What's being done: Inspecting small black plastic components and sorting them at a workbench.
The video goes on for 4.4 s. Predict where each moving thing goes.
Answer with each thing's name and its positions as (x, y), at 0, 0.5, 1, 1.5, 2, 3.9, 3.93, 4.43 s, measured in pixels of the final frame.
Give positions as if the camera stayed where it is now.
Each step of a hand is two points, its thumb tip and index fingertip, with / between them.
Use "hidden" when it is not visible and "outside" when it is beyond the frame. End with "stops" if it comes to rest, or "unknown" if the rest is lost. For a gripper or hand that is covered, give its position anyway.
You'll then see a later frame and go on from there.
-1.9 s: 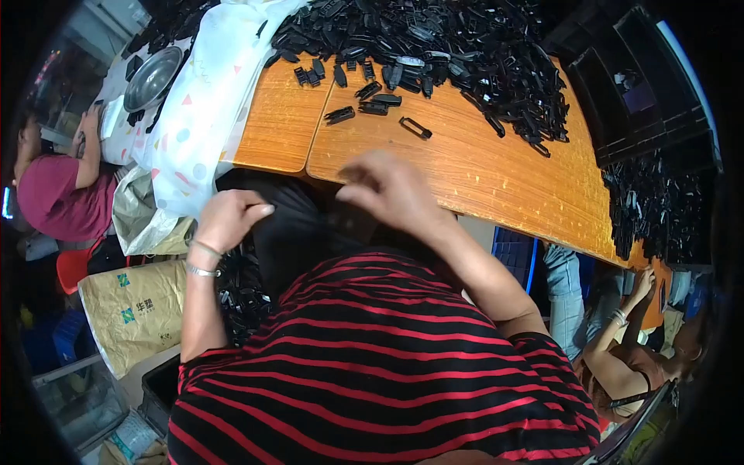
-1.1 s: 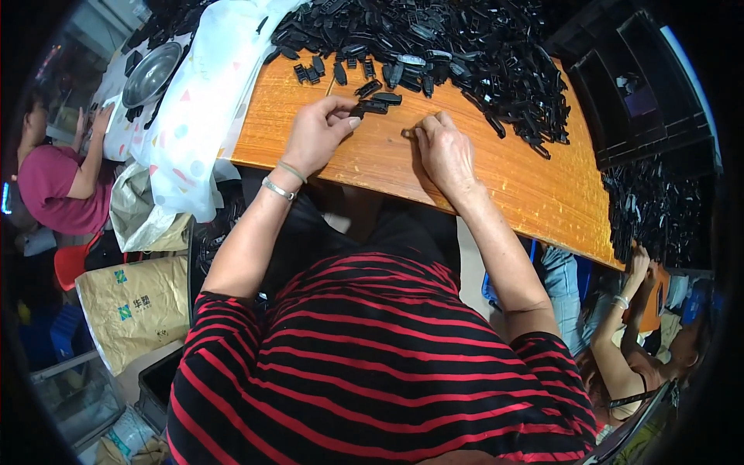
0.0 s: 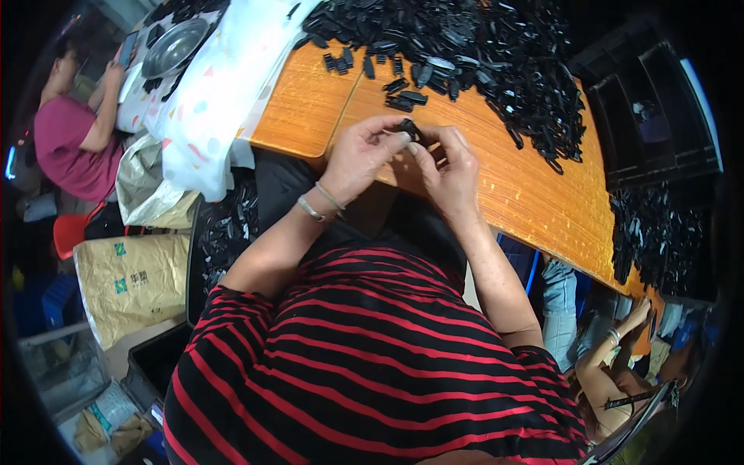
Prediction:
black plastic toothed clip insert: (406, 128) (414, 155) hidden hidden hidden hidden hidden hidden
black plastic oblong clip frame: (417, 136) (417, 158) hidden hidden hidden hidden hidden hidden
black plastic toothed clip insert: (399, 103) (399, 103) (399, 103) (399, 103) (412, 109) (413, 120) (415, 120) (420, 121)
black plastic oblong clip frame: hidden hidden hidden hidden (477, 117) (437, 117) (436, 117) (428, 128)
black plastic toothed clip insert: (414, 98) (414, 98) (414, 98) (414, 98) (424, 105) (426, 118) stops
left hand: (405, 137)/(407, 121) (416, 138)/(421, 150) (254, 182)/(250, 194) (328, 102)/(327, 93) (413, 113)/(418, 97) (409, 122)/(414, 115) (409, 122)/(414, 115) (413, 130)/(416, 113)
right hand: (414, 145)/(422, 134) (392, 163)/(409, 142) (381, 175)/(388, 148) (513, 130)/(523, 117) (478, 125)/(480, 112) (434, 131)/(443, 115) (434, 132)/(443, 115) (424, 139)/(433, 123)

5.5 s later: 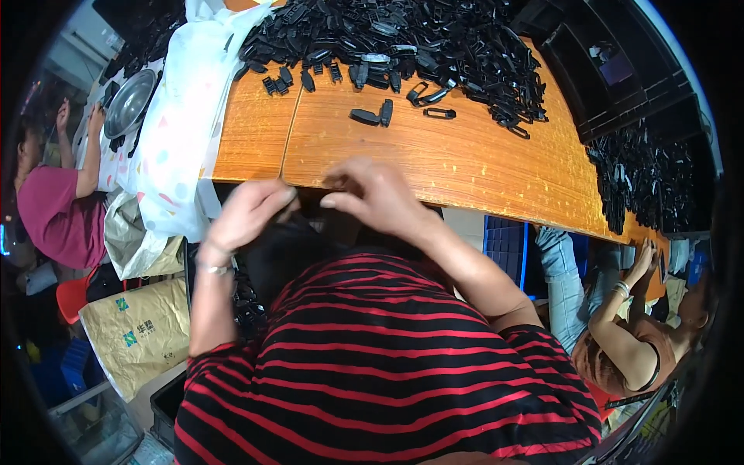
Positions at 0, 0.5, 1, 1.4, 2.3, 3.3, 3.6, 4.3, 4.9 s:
black plastic oblong clip frame: (439, 113) (436, 112) (420, 120) (422, 121) (390, 118) hidden hidden hidden hidden
black plastic oblong clip frame: (432, 98) (432, 98) (432, 98) (432, 98) (432, 98) (432, 98) (431, 98) (413, 109) (404, 113)
left hand: (284, 191)/(283, 206) (353, 128)/(360, 114) (362, 119)/(358, 112) (364, 127)/(361, 113) (378, 127)/(381, 111) (267, 209)/(262, 217) (297, 161)/(285, 143) (372, 111)/(364, 108) (379, 112)/(379, 105)
right hand: (331, 195)/(340, 173) (441, 118)/(438, 106) (427, 128)/(424, 118) (429, 121)/(429, 113) (395, 131)/(402, 117) (359, 176)/(362, 157) (439, 90)/(452, 101) (405, 123)/(422, 117) (405, 120)/(414, 119)

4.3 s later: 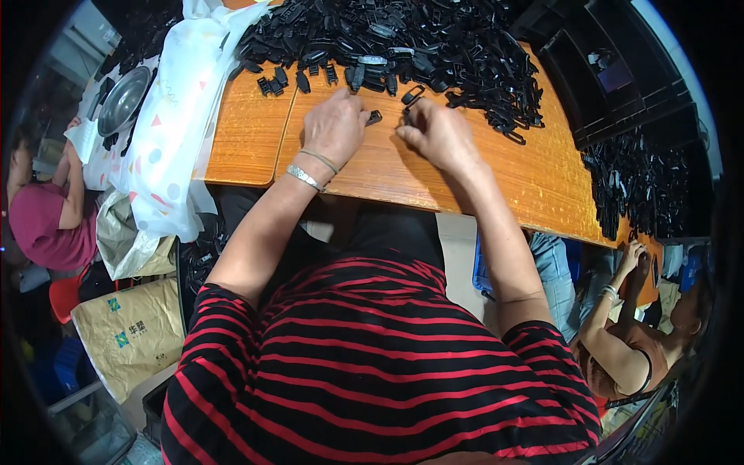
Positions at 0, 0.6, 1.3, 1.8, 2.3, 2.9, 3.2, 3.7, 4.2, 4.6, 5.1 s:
black plastic oblong clip frame: (410, 114) (403, 117) (389, 127) hidden hidden hidden hidden hidden hidden hidden hidden
black plastic toothed clip insert: (264, 86) (264, 86) (264, 86) (264, 86) (264, 86) (269, 96) (271, 100) (329, 118) (346, 139) (352, 128) (341, 125)
black plastic oblong clip frame: hidden (416, 106) (416, 106) (416, 106) (416, 106) (414, 101) (396, 123) (346, 116) (354, 112) (359, 111) (359, 115)
left hand: (369, 114)/(360, 111) (376, 115)/(376, 108) (378, 129)/(380, 111) (374, 136)/(382, 143) (247, 227)/(246, 223) (264, 89)/(266, 79) (272, 106)/(267, 94) (327, 120)/(331, 112) (338, 130)/(347, 120) (353, 134)/(351, 122) (341, 127)/(340, 107)
right hand: (402, 127)/(420, 121) (402, 124)/(411, 123) (385, 135)/(394, 127) (358, 160)/(372, 126) (356, 167)/(360, 144) (410, 111)/(422, 105) (406, 129)/(404, 112) (351, 128)/(353, 108) (361, 120)/(362, 106) (362, 117)/(362, 113) (364, 123)/(366, 116)

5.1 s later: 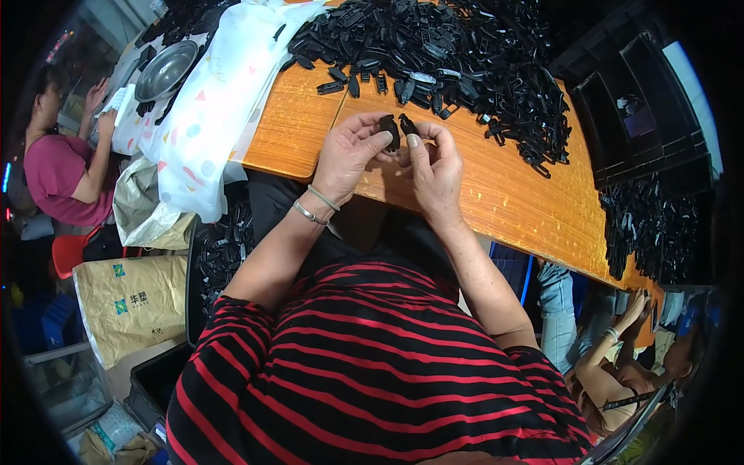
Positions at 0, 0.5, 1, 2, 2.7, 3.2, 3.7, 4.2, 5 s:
black plastic oblong clip frame: (409, 127) (399, 140) hidden hidden hidden hidden hidden hidden hidden
black plastic toothed clip insert: (330, 87) (330, 87) (330, 87) (331, 87) (381, 122) (398, 136) (397, 133) (399, 137) (401, 145)
black plastic oblong clip frame: (449, 110) (449, 110) (449, 110) (445, 105) (408, 117) (415, 121) (409, 134) (409, 141) (410, 151)
left hand: (388, 135)/(387, 116) (386, 145)/(389, 127) (390, 150)/(397, 154) (329, 95)/(327, 82) (390, 135)/(378, 114) (396, 137)/(399, 127) (393, 137)/(394, 123) (392, 143)/(395, 127) (394, 151)/(401, 133)
right hand: (409, 135)/(412, 129) (396, 148)/(404, 134) (381, 169)/(396, 148) (438, 110)/(448, 108) (405, 127)/(414, 116) (409, 134)/(418, 126) (404, 145)/(413, 137) (408, 152)/(417, 141) (404, 161)/(413, 151)

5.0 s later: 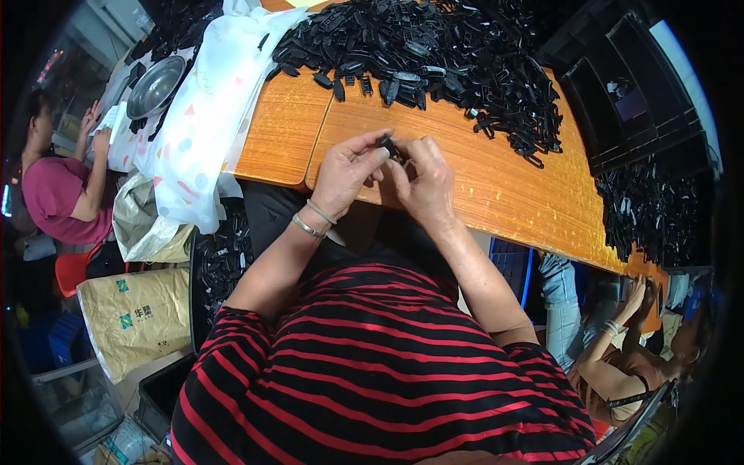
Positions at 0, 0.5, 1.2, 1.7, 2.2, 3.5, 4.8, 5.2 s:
black plastic toothed clip insert: (387, 145) (386, 161) hidden hidden hidden hidden hidden hidden
black plastic oblong clip frame: hidden hidden hidden (440, 122) (419, 130) (429, 125) (422, 128) (417, 126)
left hand: (382, 152)/(388, 134) (379, 154)/(389, 146) (267, 192)/(268, 207) (286, 91)/(285, 79) (290, 57)/(284, 45) (303, 56)/(303, 43) (354, 64)/(330, 47) (381, 120)/(379, 104)
right hand: (393, 162)/(401, 151) (383, 165)/(400, 137) (402, 159)/(407, 141) (450, 127)/(447, 112) (428, 136)/(433, 122) (440, 122)/(442, 105) (423, 130)/(425, 120) (430, 119)/(430, 109)

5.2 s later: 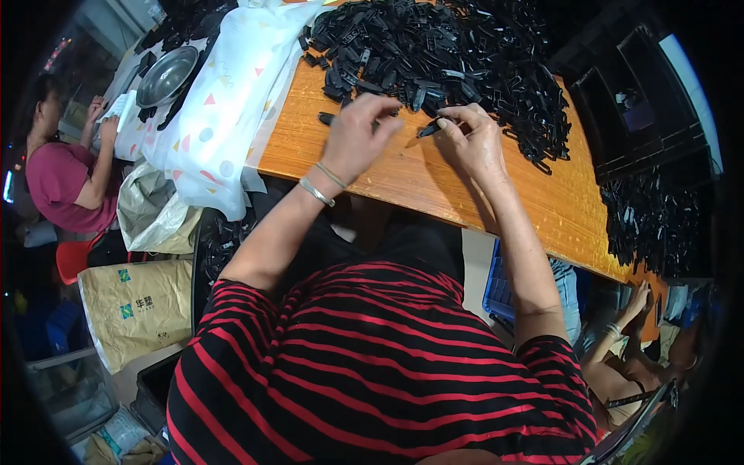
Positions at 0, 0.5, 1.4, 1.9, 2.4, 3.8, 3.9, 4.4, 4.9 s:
black plastic oblong clip frame: (430, 128) (417, 133) (405, 160) (375, 148) (375, 146) hidden hidden hidden hidden
black plastic toothed clip insert: hidden hidden (347, 141) (359, 145) (366, 145) hidden hidden hidden hidden
black plastic oblong clip frame: hidden (459, 136) (429, 148) (429, 148) (429, 148) (426, 148) (425, 149) (408, 144) (391, 141)
black plastic toothed clip insert: hidden hidden (356, 129) (356, 129) (356, 129) (356, 129) (356, 137) (360, 135) (383, 149)
left hand: (396, 120)/(395, 104) (410, 135)/(403, 129) (338, 144)/(342, 127) (357, 156)/(357, 139) (361, 150)/(362, 133) (313, 160)/(316, 146) (342, 142)/(348, 133) (353, 138)/(354, 127) (381, 157)/(378, 141)
right hand: (443, 122)/(444, 111) (455, 130)/(457, 120) (404, 170)/(410, 153) (371, 156)/(371, 138) (378, 159)/(379, 143) (429, 154)/(426, 136) (434, 154)/(429, 138) (407, 152)/(416, 143) (391, 148)/(399, 139)

